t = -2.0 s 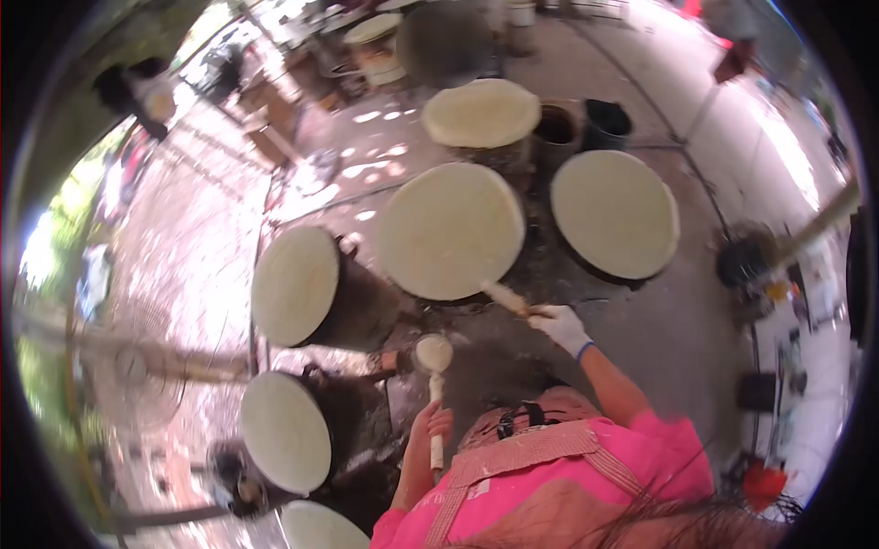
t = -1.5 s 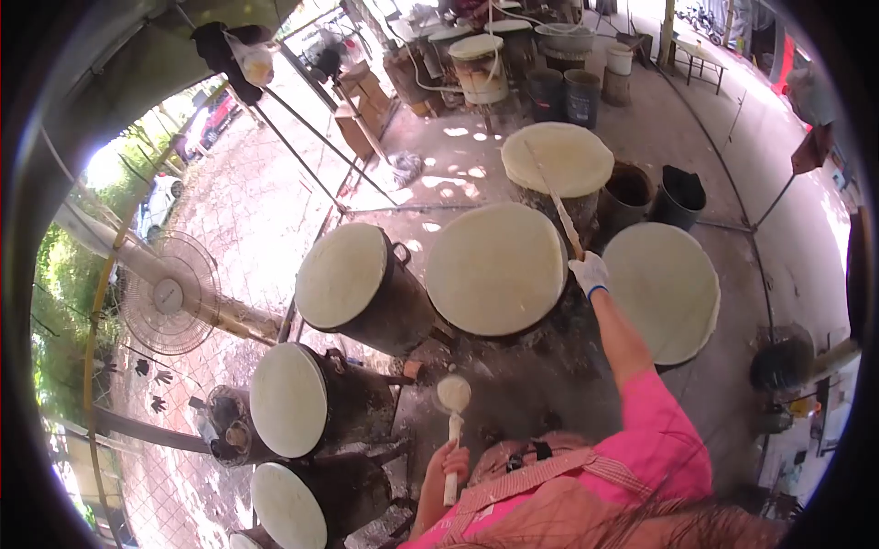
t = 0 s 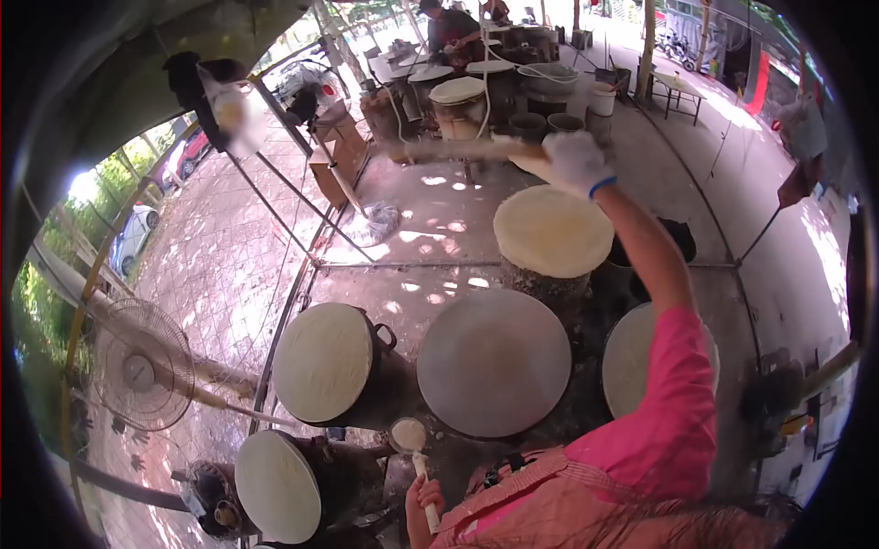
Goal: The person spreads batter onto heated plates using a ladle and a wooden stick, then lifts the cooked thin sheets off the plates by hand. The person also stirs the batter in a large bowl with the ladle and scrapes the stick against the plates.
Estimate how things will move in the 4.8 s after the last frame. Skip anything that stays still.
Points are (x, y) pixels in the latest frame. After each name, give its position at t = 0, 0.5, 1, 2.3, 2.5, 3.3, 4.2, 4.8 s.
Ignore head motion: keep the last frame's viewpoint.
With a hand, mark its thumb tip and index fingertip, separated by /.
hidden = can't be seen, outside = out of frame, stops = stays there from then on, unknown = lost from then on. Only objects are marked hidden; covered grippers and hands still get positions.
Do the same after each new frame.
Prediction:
ladle with pale handle: (419, 464) (411, 481) outside hidden hidden hidden (470, 346) (420, 406)
flat wooden spreading stick: (467, 150) (628, 227) (377, 362) outside hidden outside (552, 375) (520, 352)
thin round cooked sheet: (538, 166) (553, 228) stops
left hand: (422, 475)/(420, 492) (418, 465)/(415, 482) outside unknown
right hand: (550, 161)/(556, 153) (545, 268)/(546, 265) (442, 377)/(445, 364) outside unknown

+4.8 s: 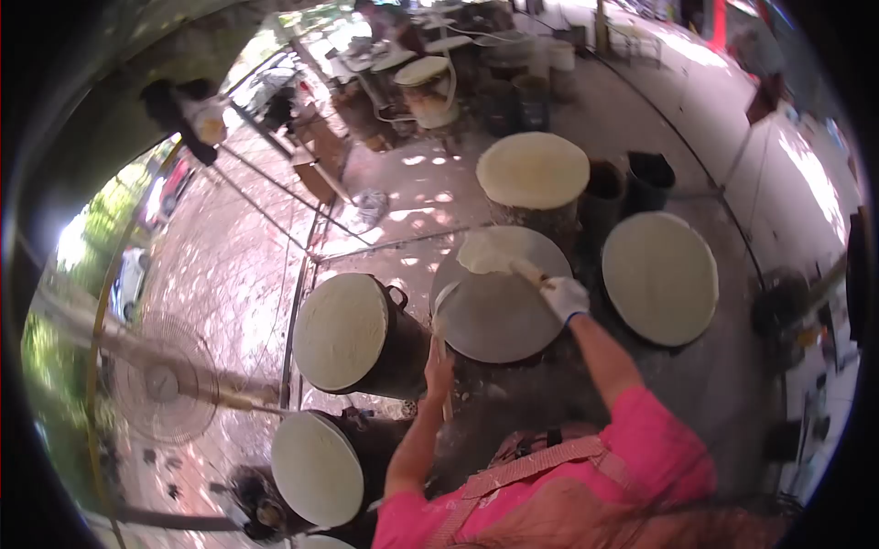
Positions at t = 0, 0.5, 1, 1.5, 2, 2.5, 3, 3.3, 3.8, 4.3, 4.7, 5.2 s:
ladle with pale handle: (441, 343) (431, 368) (432, 393) (440, 434) (445, 458) (455, 471) (447, 489) (434, 492) (425, 509) (446, 492) (461, 474) (479, 460)
flat wooden spreading stick: (523, 270) (511, 278) (505, 286) (501, 254) (482, 298) (507, 323) (566, 320) (540, 366) (515, 379) (542, 351) (563, 327) (537, 246)
left hand: (448, 359)/(431, 335) (440, 401)/(425, 378) (454, 418)/(435, 400) (468, 454)/(450, 442) (469, 471)/(457, 469) (476, 481)/(476, 492) (466, 500)/(465, 508) (448, 504)/(445, 510) (439, 533)/(442, 543) (456, 516)/(455, 528) (469, 494)/(466, 505) (486, 477)/(481, 492)
right hand: (545, 292)/(550, 291) (542, 315)/(540, 312) (548, 297)/(545, 297) (541, 269)/(542, 272) (540, 288)/(536, 288) (562, 289)/(562, 289) (631, 296)/(622, 298) (573, 403)/(573, 391) (532, 402)/(536, 394) (569, 382)/(574, 377) (591, 367)/(593, 367) (565, 272)/(567, 271)

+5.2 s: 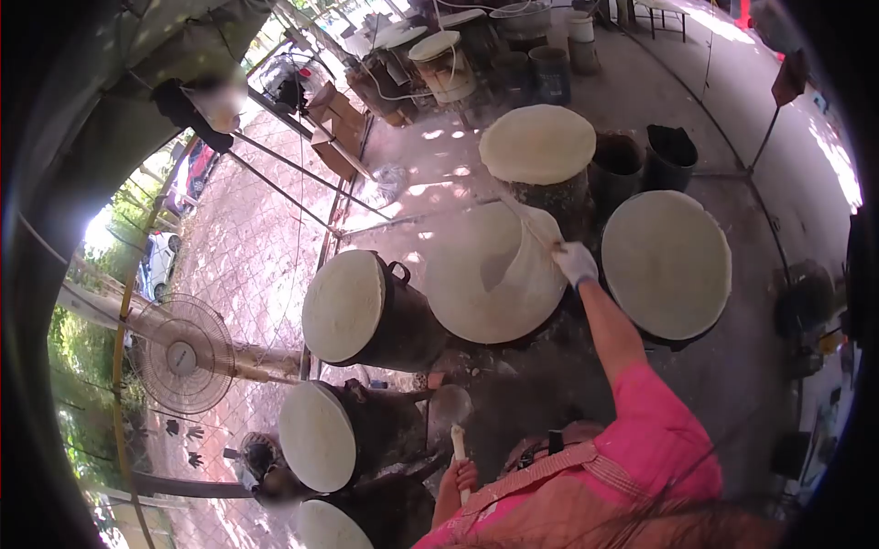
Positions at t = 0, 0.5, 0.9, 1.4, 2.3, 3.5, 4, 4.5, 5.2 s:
ladle with pale handle: (457, 439) (424, 451) (423, 444) (437, 345) (498, 410) (518, 480) (476, 449) (484, 430) (443, 499)
flat wooden spreading stick: (529, 224) (534, 289) (541, 254) (558, 280) (616, 328) (635, 326) (538, 26) (610, 135) (399, 332)
thin round cooked sheet: (666, 265) (666, 265) (666, 265) (666, 265) (666, 265) (670, 265) (596, 108) (538, 152) (511, 156)
left hand: (462, 458)/(455, 472) (428, 467)/(423, 479) (428, 458)/(423, 470) (448, 354)/(443, 366) (497, 424)/(494, 445) (514, 490)/(520, 488) (479, 463)/(480, 458) (487, 442)/(489, 430) (453, 503)/(459, 513)
right hand: (557, 253)/(561, 251) (561, 323)/(560, 321) (567, 282)/(572, 279) (589, 323)/(597, 322) (646, 400)/(655, 387) (704, 302)/(704, 297) (615, 59)/(618, 61) (584, 154)/(588, 164) (436, 329)/(439, 324)

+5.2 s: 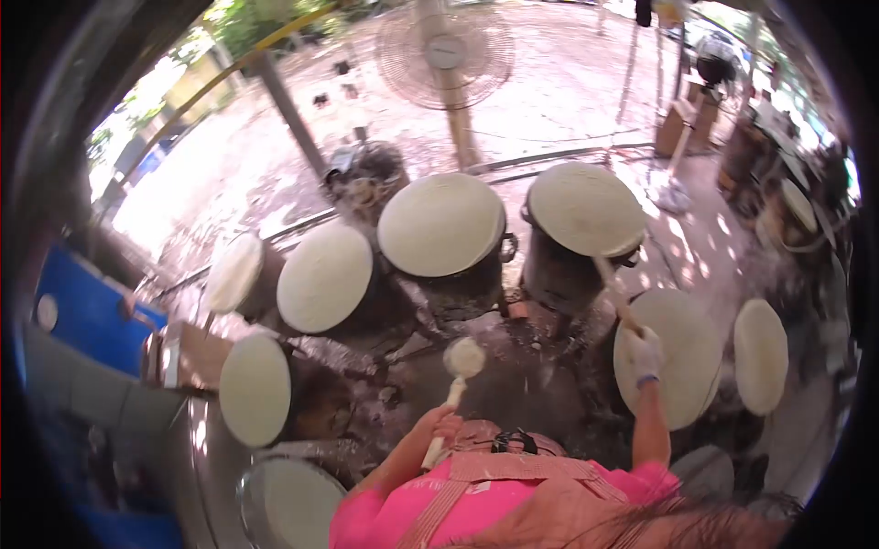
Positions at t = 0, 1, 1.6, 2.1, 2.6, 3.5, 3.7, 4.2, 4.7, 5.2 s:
ladle with pale handle: (455, 393) (471, 319) (550, 202) (528, 192) (450, 310) (351, 542) (350, 542) outside outside (487, 527)
flat wooden spreading stick: (615, 292) (555, 234) (583, 226) (589, 223) (540, 249) (322, 524) (343, 521) (219, 521) (285, 520) (541, 548)
left hand: (453, 404)/(445, 415) (466, 330)/(456, 340) (557, 210)/(550, 212) (524, 205)/(515, 211) (449, 317)/(442, 334) (359, 540)/(361, 545) (357, 545)/outside outside outside (485, 525)/(467, 533)
right hand: (632, 330)/(632, 330) (576, 286)/(587, 291) (593, 272)/(595, 271) (595, 266)/(599, 268) (565, 292)/(560, 287) (329, 506)/(328, 494) (359, 512)/(362, 500) (254, 520)/(245, 506) (336, 532)/(343, 524) outside

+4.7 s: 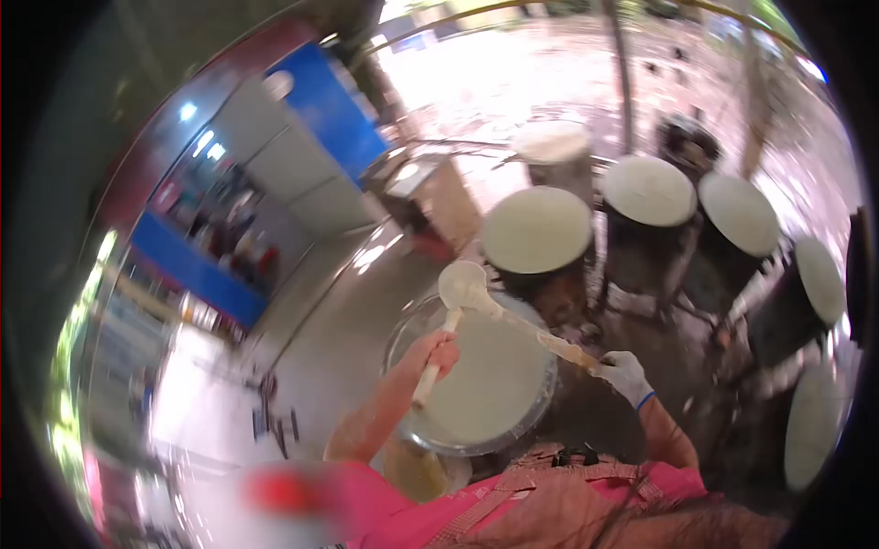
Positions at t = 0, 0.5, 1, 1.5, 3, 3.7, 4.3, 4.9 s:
ladle with pale handle: (450, 324) (722, 430) hidden hidden (746, 466) (729, 450) (725, 464) (719, 437)
flat wooden spreading stick: (540, 334) (706, 497) hidden hidden hidden hidden outside outside
left hand: (449, 333)/(441, 340) (720, 429)/(714, 424) unknown
right hand: (594, 371)/(598, 370) outside outside unknown

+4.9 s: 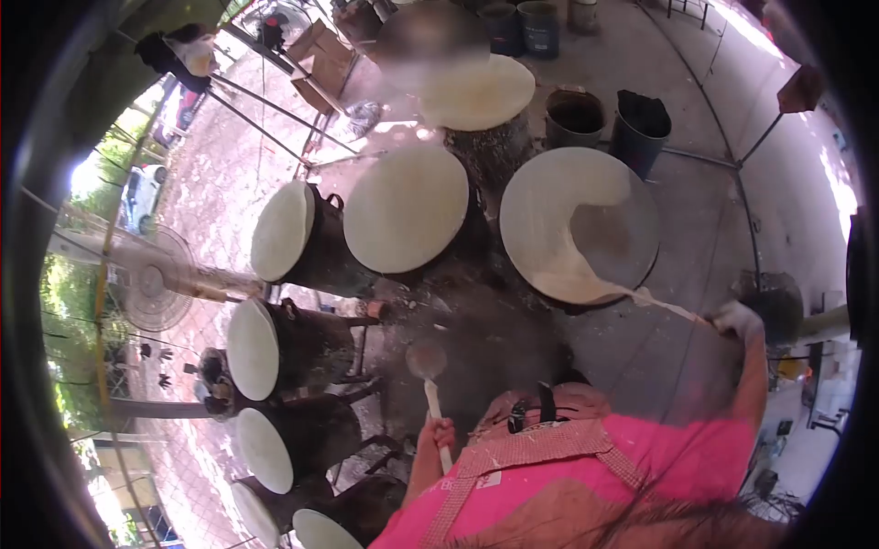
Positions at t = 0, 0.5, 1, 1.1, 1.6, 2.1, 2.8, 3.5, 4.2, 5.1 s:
ladle with pale handle: (433, 397) (408, 403) (410, 416) (422, 415) (453, 400) (473, 384) (453, 389) (474, 308) (474, 321) (327, 387)
flat wooden spreading stick: (654, 302) (586, 319) (621, 289) (586, 314) (610, 323) (649, 211) (595, 274) (639, 258) (561, 317) (294, 279)
left hand: (441, 418)/(442, 426) (407, 432)/(409, 433) (414, 449)/(408, 459) (421, 442)/(415, 454) (450, 423)/(440, 436) (471, 410)/(463, 418) (449, 406)/(438, 420) (475, 326)/(465, 336) (474, 338)/(470, 359) (343, 389)/(349, 386)
right hand: (715, 330)/(709, 325) (591, 381)/(598, 382) (614, 347)/(619, 344) (591, 344)/(597, 342) (620, 360)/(624, 356) (660, 266)/(660, 266) (612, 317)/(607, 315) (654, 297)/(657, 299) (585, 375)/(592, 376) (329, 290)/(336, 279)

